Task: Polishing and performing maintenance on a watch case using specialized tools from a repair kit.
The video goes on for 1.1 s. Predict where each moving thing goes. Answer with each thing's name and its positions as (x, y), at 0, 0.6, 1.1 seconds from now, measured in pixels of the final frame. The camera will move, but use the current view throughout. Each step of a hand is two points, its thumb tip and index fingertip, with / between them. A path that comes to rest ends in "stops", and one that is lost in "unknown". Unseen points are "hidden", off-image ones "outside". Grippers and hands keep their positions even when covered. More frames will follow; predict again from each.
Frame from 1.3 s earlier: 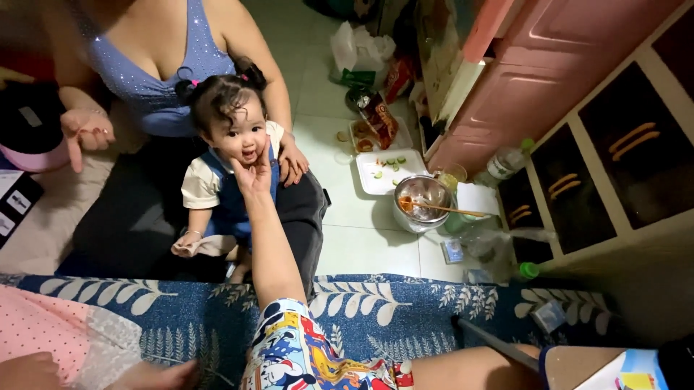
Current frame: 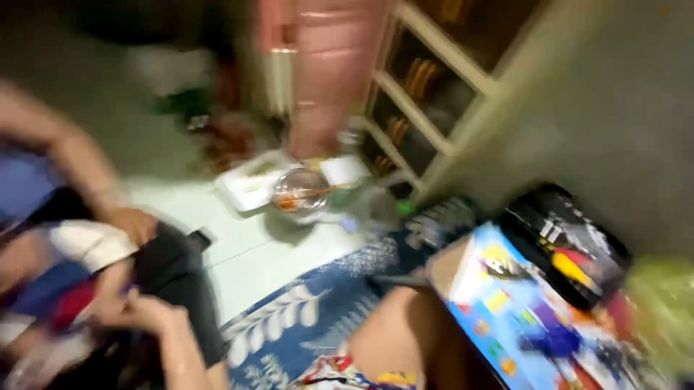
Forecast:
thin metal tweezers: (399, 282) outside outside
left hand: (139, 281)/(138, 271) (594, 337)/(629, 321) (609, 384)/(626, 369)
right hand: (468, 371)/(472, 349) outside outside

